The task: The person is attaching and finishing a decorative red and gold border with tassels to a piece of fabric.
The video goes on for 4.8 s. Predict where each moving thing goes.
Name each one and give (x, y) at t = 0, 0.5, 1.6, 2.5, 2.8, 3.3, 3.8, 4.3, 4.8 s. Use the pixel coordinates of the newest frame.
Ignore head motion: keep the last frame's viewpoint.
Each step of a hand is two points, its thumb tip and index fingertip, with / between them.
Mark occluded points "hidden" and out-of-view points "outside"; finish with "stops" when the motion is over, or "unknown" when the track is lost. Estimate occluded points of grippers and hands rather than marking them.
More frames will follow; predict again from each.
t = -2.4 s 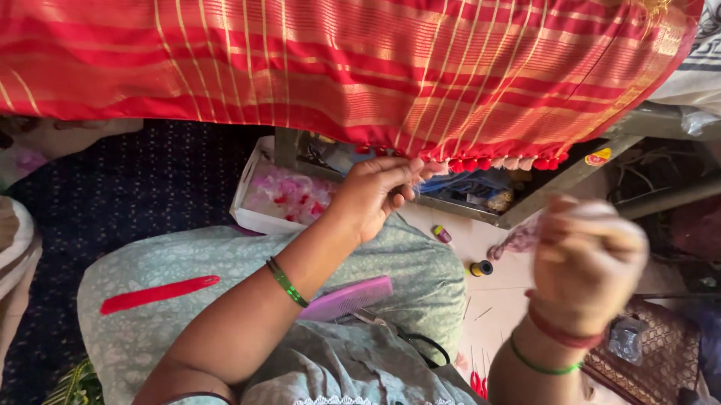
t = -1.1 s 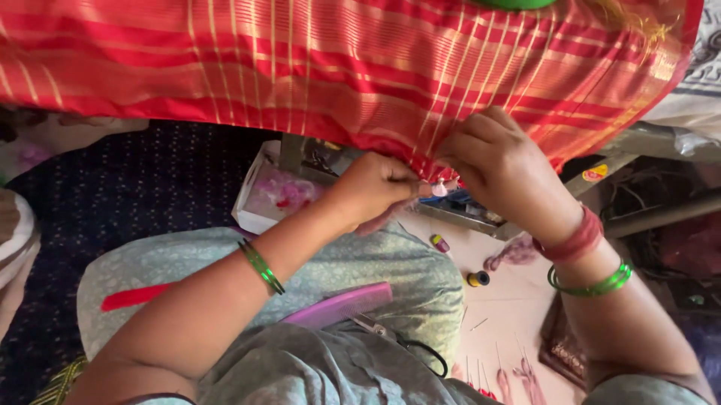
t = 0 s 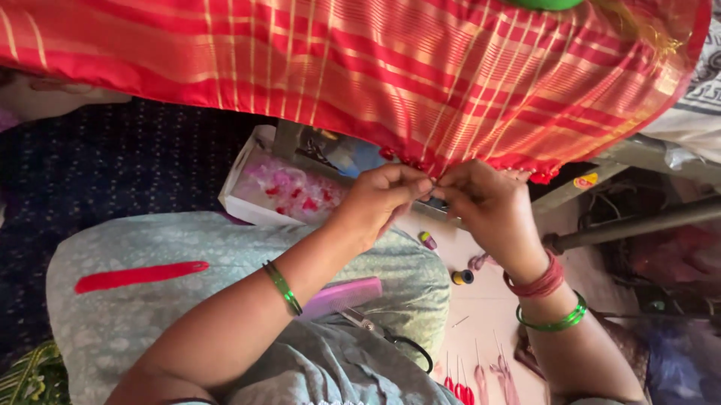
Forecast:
red and gold saree with tassels: (366, 73) (366, 76) (366, 73) (385, 78) (393, 75) (383, 78) (393, 88) (387, 85) (391, 82)
left hand: (424, 183)/(427, 186) (420, 186)/(419, 179) (418, 185)/(417, 182) (416, 191)/(415, 184) (416, 195)/(424, 186) (417, 191)/(418, 186) (420, 196)/(418, 188) (412, 179)/(403, 180) (417, 188)/(408, 185)
right hand: (444, 192)/(445, 180) (443, 184)/(428, 177) (451, 187)/(437, 182) (446, 188)/(435, 182) (424, 163)/(425, 161) (443, 195)/(447, 186) (437, 192)/(435, 190) (433, 185)/(433, 194) (427, 187)/(428, 191)

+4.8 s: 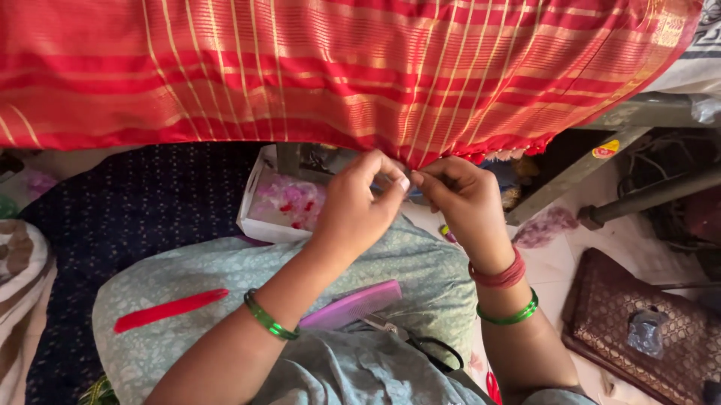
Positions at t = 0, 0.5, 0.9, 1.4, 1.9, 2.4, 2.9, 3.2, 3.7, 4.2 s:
pink thread bundle: hidden hidden hidden hidden hidden (403, 201) (398, 190) (397, 193) (404, 189) (389, 199)
left hand: (404, 181)/(394, 179) (419, 191)/(415, 183) (411, 185)/(409, 183) (411, 185)/(406, 178) (408, 203)/(411, 199) (409, 188)/(417, 165) (399, 172)/(391, 172) (396, 171)/(386, 172) (421, 177)/(424, 168) (400, 177)/(392, 176)
right hand: (417, 177)/(419, 181) (430, 182)/(430, 173) (431, 177)/(425, 166) (428, 179)/(421, 167) (437, 159)/(439, 156) (430, 186)/(431, 182) (440, 184)/(422, 173) (448, 188)/(423, 172) (443, 177)/(438, 172) (419, 173)/(407, 160)

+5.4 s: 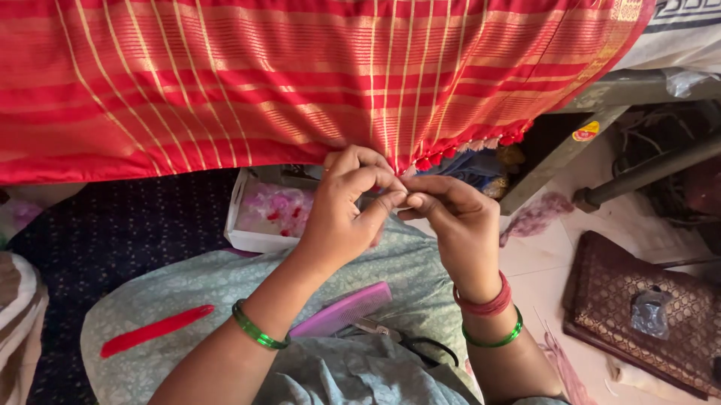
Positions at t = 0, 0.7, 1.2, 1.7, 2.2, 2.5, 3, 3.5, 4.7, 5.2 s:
red and gold saree with tassels: (332, 81) (329, 88) (328, 90) (335, 88) (327, 97) (333, 85) (328, 84) (330, 85) (325, 79) (294, 107)
black-handled scissors: (403, 340) (403, 340) (403, 340) (403, 340) (409, 357) (457, 353) (475, 276) (473, 252) (464, 197) (433, 324)
pink thread bundle: hidden (383, 206) (381, 188) (381, 196) (374, 159) (384, 164) (386, 174) (384, 225) hidden (321, 297)
left hand: (401, 196)/(397, 192) (375, 172)/(372, 177) (378, 203)/(376, 200) (377, 207)/(374, 208) (380, 176)/(375, 177) (383, 178)/(379, 178) (383, 177)/(375, 179) (373, 180)/(369, 184) (383, 169)/(393, 173) (316, 293)/(328, 301)
right hand: (419, 194)/(411, 187) (416, 193)/(421, 194) (384, 221)/(389, 216) (406, 205)/(402, 198) (446, 388)/(427, 360) (477, 373)/(469, 357) (497, 320)/(493, 309) (483, 297)/(486, 285) (482, 238)/(501, 203) (481, 344)/(465, 321)

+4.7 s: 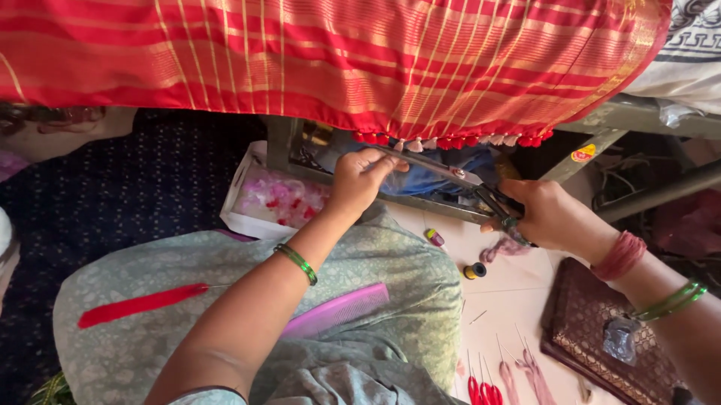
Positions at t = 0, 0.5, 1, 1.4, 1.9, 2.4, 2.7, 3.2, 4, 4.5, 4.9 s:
red and gold saree with tassels: (349, 65) (315, 89) (315, 89) (315, 89) (315, 89) (315, 89) (315, 89) (315, 89) (342, 96) (319, 82) (330, 85)
black-handled scissors: (473, 186) (426, 313) (397, 315) stops
pink thread bundle: hidden (321, 275) (272, 284) (315, 214) (338, 196) (429, 222) (358, 227) (493, 209) (496, 217) (497, 221) (432, 218)
left hand: (394, 157)/(402, 163) (316, 270)/(326, 280) (238, 318)/(256, 321) (252, 233)/(255, 218) (334, 246)/(332, 217) (309, 253)/(302, 249) (370, 256)/(374, 245) (301, 204)/(291, 184) (349, 136)/(385, 150) (365, 154)/(379, 151) (357, 169)/(359, 167)
right hand: (482, 231)/(502, 202) (468, 338)/(454, 316) (320, 249)/(304, 242) (374, 193)/(368, 185) (336, 224)/(331, 215) (530, 193)/(525, 185) (363, 220)/(364, 213) (542, 186)/(543, 195) unknown

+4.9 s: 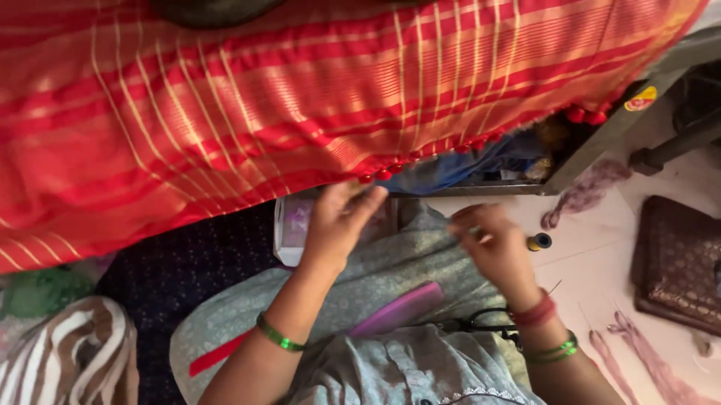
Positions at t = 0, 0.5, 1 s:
red and gold saree with tassels: (327, 101) (322, 118) (322, 122)
left hand: (374, 190)/(377, 185) (353, 214)/(358, 211) (360, 224)/(361, 219)
right hand: (457, 228)/(457, 219) (385, 215)/(379, 208) (390, 219)/(382, 215)

